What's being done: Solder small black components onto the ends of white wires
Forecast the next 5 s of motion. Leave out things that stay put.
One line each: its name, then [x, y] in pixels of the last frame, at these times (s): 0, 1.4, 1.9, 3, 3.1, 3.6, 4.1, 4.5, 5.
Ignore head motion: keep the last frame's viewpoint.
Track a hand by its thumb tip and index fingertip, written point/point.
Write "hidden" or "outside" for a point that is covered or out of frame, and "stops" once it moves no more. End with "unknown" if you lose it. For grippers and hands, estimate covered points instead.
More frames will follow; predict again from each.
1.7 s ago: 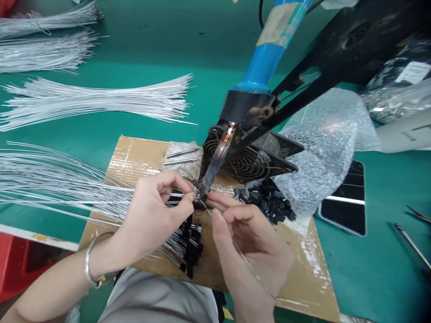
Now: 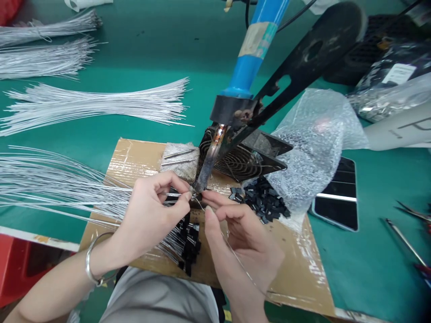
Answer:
solder wire: [233, 253] [232, 253] [229, 249] [230, 250] [229, 250] [228, 250] [228, 250] [230, 251] [228, 241]
right hand: [207, 209]/[209, 221] [206, 209]/[208, 220] [204, 210]/[206, 218] [205, 209]/[205, 217] [205, 209]/[205, 218] [205, 209]/[205, 217] [204, 207]/[204, 215] [208, 209]/[210, 216] [232, 212]/[227, 227]

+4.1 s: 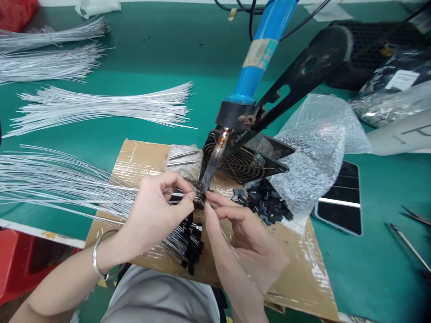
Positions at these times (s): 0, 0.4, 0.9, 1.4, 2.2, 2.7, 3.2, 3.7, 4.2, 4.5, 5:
solder wire: [232, 249] [233, 249] [231, 240] [241, 252] [242, 252] [239, 250] stops
right hand: [208, 207]/[208, 215] [211, 209]/[213, 216] [235, 212]/[230, 227] [216, 213]/[218, 226] stops

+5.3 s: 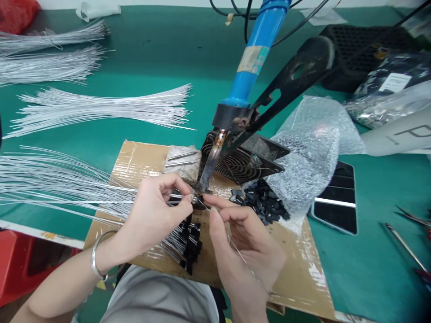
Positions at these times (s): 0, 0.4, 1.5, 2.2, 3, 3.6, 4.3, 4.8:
solder wire: [236, 249] [236, 249] [236, 250] [236, 251] [246, 248] [242, 237] [273, 253] [275, 244]
white wires with black component: [127, 188] [126, 189] [125, 189] [124, 190] [117, 203] hidden hidden hidden
left hand: [192, 199]/[189, 201] [191, 198]/[190, 201] [193, 199]/[190, 202] [192, 200]/[189, 204] [176, 215]/[174, 221] [170, 208]/[172, 202] [131, 124]/[139, 123] [127, 114]/[125, 112]
right hand: [212, 211]/[212, 223] [212, 210]/[212, 223] [212, 209]/[212, 222] [213, 209]/[212, 222] [208, 202]/[212, 197] [203, 206]/[205, 200] [291, 230]/[259, 204] [294, 234]/[265, 225]

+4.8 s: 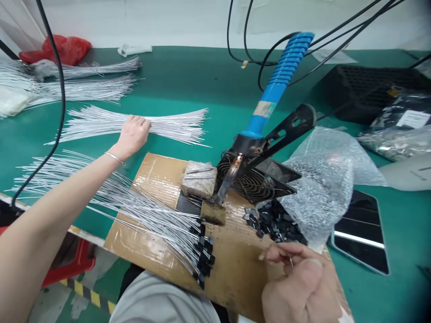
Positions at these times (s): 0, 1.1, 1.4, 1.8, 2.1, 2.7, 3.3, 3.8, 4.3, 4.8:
solder wire: [292, 266] [243, 290] [242, 289] [232, 289] [254, 269] [246, 277] [245, 275] [246, 274] [245, 268] [244, 270]
pair of white wires: [135, 124] [136, 204] [136, 207] [134, 217] [136, 223] [140, 224] stops
left hand: [152, 129]/[150, 127] [144, 207]/[148, 211] [145, 212]/[153, 215] [199, 250]/[198, 259] [200, 238]/[194, 248] [201, 237]/[197, 245] [203, 236]/[197, 246] [200, 237]/[194, 250] [199, 237]/[196, 249] [201, 235]/[197, 247]
right hand: [312, 257]/[281, 247] [209, 244]/[212, 268] [209, 247]/[211, 268] [208, 253]/[203, 270] [265, 250]/[223, 250] [214, 241]/[202, 239] [210, 243]/[205, 242] [211, 242]/[205, 246] [215, 241]/[206, 246] [214, 239]/[206, 242]

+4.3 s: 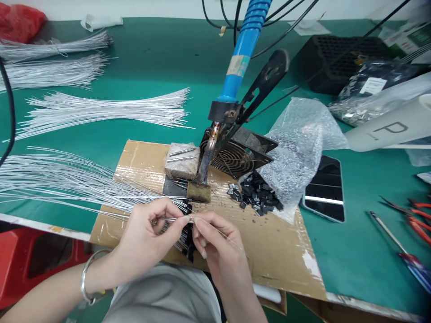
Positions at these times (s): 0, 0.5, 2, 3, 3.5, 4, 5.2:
solder wire: [226, 237] [225, 239] [226, 233] [223, 235] [229, 235] [275, 244] [242, 241]
small black component: hidden hidden hidden hidden hidden [236, 199] [200, 211]
left hand: [183, 217]/[182, 228] [186, 215]/[182, 226] [184, 217]/[185, 229] [183, 214]/[185, 225] [184, 211]/[183, 223] [181, 208]/[184, 213] [190, 210]/[191, 217]
right hand: [197, 218]/[191, 223] [196, 216]/[190, 220] [197, 219]/[195, 229] [199, 216]/[193, 221] [213, 214]/[199, 214] [241, 201]/[244, 208] [205, 206]/[202, 207]

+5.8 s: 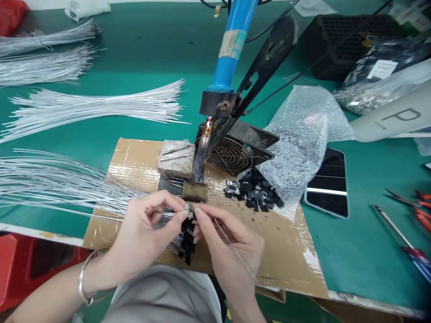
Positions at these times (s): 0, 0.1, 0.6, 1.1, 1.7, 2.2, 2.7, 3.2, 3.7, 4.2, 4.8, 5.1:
solder wire: [234, 249] [234, 248] [230, 228] [233, 244] [234, 227] [233, 226] [234, 226] [232, 227] [231, 229] [231, 232] stops
pair of white wires: [118, 218] [118, 218] [120, 207] [124, 189] [126, 180] [126, 180] [124, 181] stops
small black component: [192, 213] [192, 213] [193, 206] [194, 195] [194, 186] stops
left hand: [184, 211]/[185, 218] [184, 211]/[186, 217] [186, 204]/[186, 210] [186, 193]/[185, 199] [189, 185]/[187, 189] stops
right hand: [197, 208]/[193, 208] [197, 208]/[192, 208] [232, 213]/[220, 208] [208, 210]/[212, 221] [209, 197]/[212, 211] [209, 198]/[213, 211] [209, 198]/[213, 212] [209, 197]/[211, 211] [207, 199]/[211, 213] [206, 198]/[209, 212] [205, 200]/[208, 213] [203, 201]/[206, 212]

